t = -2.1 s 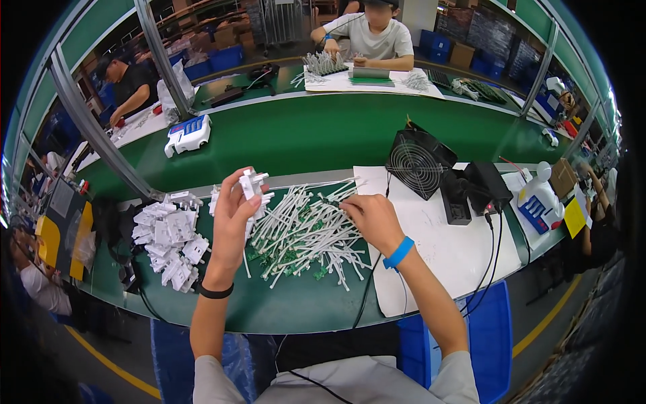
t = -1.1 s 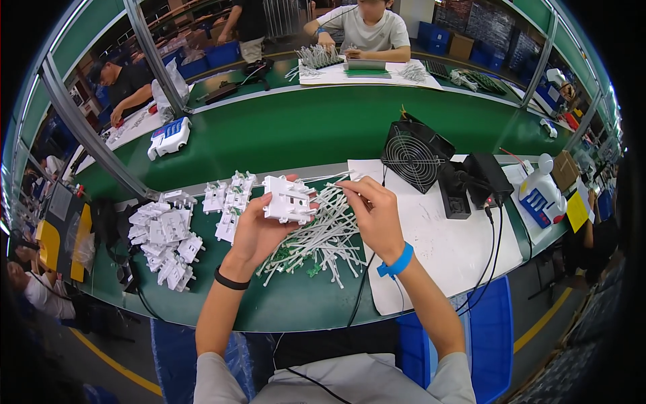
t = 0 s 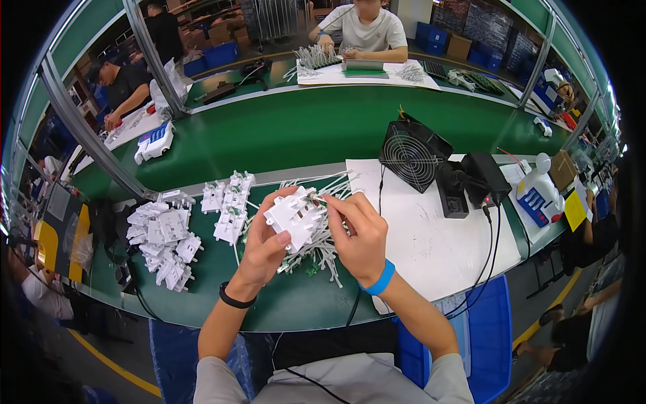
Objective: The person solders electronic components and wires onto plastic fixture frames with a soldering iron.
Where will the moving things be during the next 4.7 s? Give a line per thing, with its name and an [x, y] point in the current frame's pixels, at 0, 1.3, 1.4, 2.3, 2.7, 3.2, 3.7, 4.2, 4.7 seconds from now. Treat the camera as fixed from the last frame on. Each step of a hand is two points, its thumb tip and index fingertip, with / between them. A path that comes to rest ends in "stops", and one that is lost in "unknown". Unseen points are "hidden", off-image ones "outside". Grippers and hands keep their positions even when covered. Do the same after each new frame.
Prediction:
white plastic fixture frame: [296, 217] [315, 246] [315, 245] [374, 213] [389, 227] [400, 233] [404, 223] [402, 227] [401, 228]
small green circuit board with white wire: [316, 198] [322, 231] [323, 231] [384, 203] [399, 219] [411, 227] [411, 222] [409, 226] [408, 229]
black soldering iron: [474, 183] [474, 183] [474, 183] [474, 183] [476, 184] [475, 187] [496, 202] [465, 227] [462, 225]
left hand: [290, 235]/[291, 185] [321, 246]/[324, 221] [321, 246]/[324, 222] [380, 207]/[380, 191] [393, 223]/[395, 201] [405, 229]/[404, 211] [407, 226]/[405, 204] [387, 244]/[403, 220] [387, 245]/[405, 223]
right hand: [330, 208]/[324, 195] [327, 237]/[332, 232] [327, 237]/[332, 231] [407, 218]/[411, 221] [461, 178]/[464, 176] [459, 175]/[462, 178] [492, 194]/[494, 196] [452, 225]/[459, 229] [450, 225]/[455, 229]

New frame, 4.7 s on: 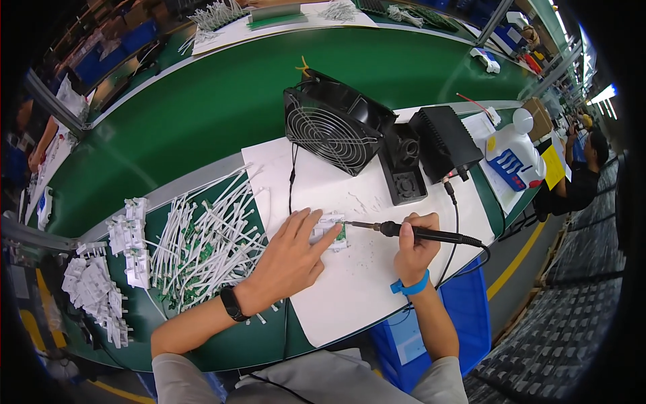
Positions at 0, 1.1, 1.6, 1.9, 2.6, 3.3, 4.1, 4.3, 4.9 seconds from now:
white plastic fixture frame: [331, 231] [326, 232] [323, 231] [324, 232] [325, 230] [341, 217] stops
small green circuit board with white wire: [340, 231] [338, 232] [337, 231] [338, 231] [338, 230] [347, 203] stops
black soldering iron: [416, 232] [425, 243] [431, 245] [432, 238] [431, 236] [422, 237] [402, 237] [401, 235] [416, 239]
left hand: [316, 256]/[335, 224] [307, 252]/[335, 226] [306, 251]/[333, 226] [306, 251]/[334, 226] [310, 252]/[335, 226] [344, 248]/[340, 220] stops
right hand: [399, 221]/[408, 226] [388, 234]/[400, 238] [387, 237]/[400, 239] [390, 230]/[401, 233] [388, 226]/[398, 230] [400, 223]/[414, 228] [381, 221]/[394, 225] [385, 218]/[396, 225] [405, 219]/[414, 225]

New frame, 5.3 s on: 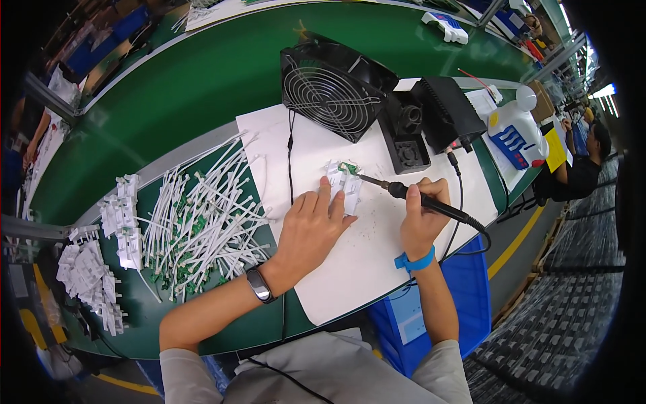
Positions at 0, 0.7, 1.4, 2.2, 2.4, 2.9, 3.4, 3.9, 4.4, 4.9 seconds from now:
white plastic fixture frame: [343, 186] [345, 185] [350, 173] [133, 277] [132, 286] stops
small green circuit board with white wire: [348, 169] [349, 168] [353, 166] [156, 256] [127, 272] stops
black soldering iron: [421, 199] [475, 166] [439, 125] stops
white plastic fixture frame: [109, 287] [109, 287] [109, 287] [109, 287] [109, 287] [110, 275] [91, 266] [132, 266] [150, 287] [163, 289]
small green circuit board with white wire: hidden hidden hidden hidden hidden hidden hidden [129, 262] [145, 281] [167, 281]
left hand: [349, 219]/[335, 193] [349, 218]/[337, 192] [348, 210]/[335, 186] [138, 285]/[113, 273] [119, 291]/[98, 276] [118, 283]/[112, 278] [86, 275]/[90, 269] [112, 264]/[116, 247] [152, 273]/[144, 257] [173, 285]/[172, 271]
right hand: [407, 183]/[417, 193] [473, 151]/[472, 167] [420, 128]/[432, 122] [344, 214]/[344, 189] [239, 277]/[232, 270] [187, 266]/[181, 262] [172, 270]/[169, 266] [139, 271]/[138, 262] [155, 282]/[155, 275] [180, 283]/[181, 278]

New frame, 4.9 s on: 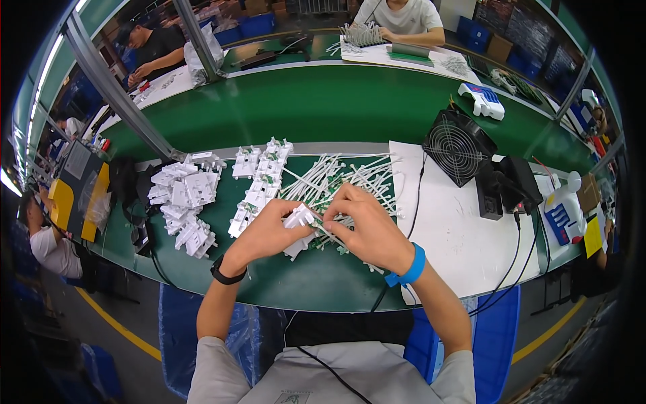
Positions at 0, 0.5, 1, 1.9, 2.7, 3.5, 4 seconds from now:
black soldering iron: [512, 187] [512, 187] [512, 187] [512, 187] [519, 217] [487, 237] [487, 232]
white plastic fixture frame: [299, 229] [300, 238] [314, 232] [419, 206] [436, 218] [432, 224] [431, 224]
small green circuit board with white wire: [317, 220] [313, 229] [325, 219] [432, 199] [442, 216] [439, 226] [438, 226]
left hand: [311, 229]/[312, 220] [312, 240]/[310, 235] [320, 227]/[319, 222] [426, 204]/[418, 184] [437, 223]/[438, 200] [420, 237]/[438, 221] [420, 237]/[437, 222]
right hand: [329, 225]/[332, 222] [326, 232]/[330, 229] [332, 222]/[333, 219] [500, 204]/[507, 203] [517, 204]/[520, 208] [480, 227]/[484, 230] [480, 222]/[484, 227]

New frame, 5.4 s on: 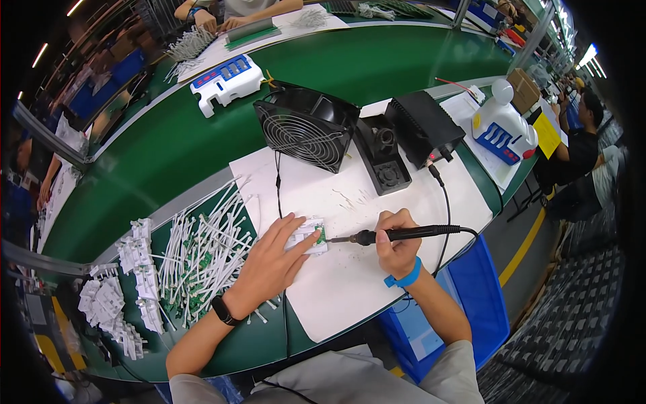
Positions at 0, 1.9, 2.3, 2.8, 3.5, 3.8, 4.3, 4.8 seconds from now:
black soldering iron: [396, 234] [400, 225] [396, 224] [394, 221] [410, 216] [409, 216] [409, 215] [420, 214]
white plastic fixture frame: [309, 235] [333, 216] stops
small green circuit board with white wire: [320, 234] [337, 202] stops
left hand: [302, 256]/[316, 232] [341, 248]/[333, 223] stops
right hand: [371, 231]/[382, 230] [376, 215]/[390, 216] [372, 214]/[385, 216] [373, 211]/[385, 216] [395, 203]/[403, 211] [396, 203]/[404, 211] [396, 202]/[404, 211] [420, 200]/[425, 209]

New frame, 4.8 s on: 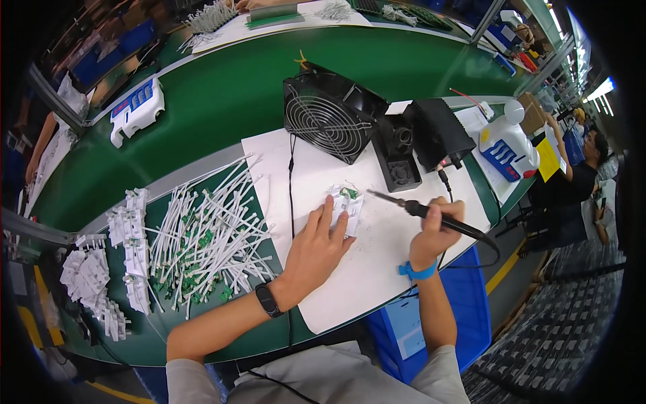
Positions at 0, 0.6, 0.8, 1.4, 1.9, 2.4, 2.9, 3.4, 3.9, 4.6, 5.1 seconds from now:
black soldering iron: [431, 214] [432, 147] [419, 141] [424, 142] stops
white plastic fixture frame: [345, 208] [348, 207] [344, 207] [132, 267] [136, 291] [135, 291] [134, 289] [134, 289] [134, 289] [133, 288] [132, 297]
small green circuit board with white wire: [349, 193] [352, 192] [347, 192] [213, 244] [133, 274] [130, 276] [130, 275] hidden hidden [131, 278] [128, 286]
white plastic fixture frame: hidden hidden hidden [113, 319] [113, 319] [113, 319] [115, 314] hidden hidden [153, 332] [157, 337]
left hand: [350, 239]/[341, 215] [351, 238]/[343, 214] [350, 236]/[343, 211] [152, 289]/[121, 259] [150, 302]/[127, 283] [150, 298]/[123, 287] [127, 324]/[117, 317] [115, 322]/[109, 313] unknown
right hand: [432, 200]/[435, 210] [409, 136]/[416, 139] [406, 143]/[417, 138] [416, 172]/[418, 185] [414, 173]/[415, 187] [324, 234]/[328, 244] [199, 295]/[193, 288] [178, 282]/[181, 276] [182, 260]/[189, 257] [220, 255]/[227, 254] [221, 254]/[227, 253]

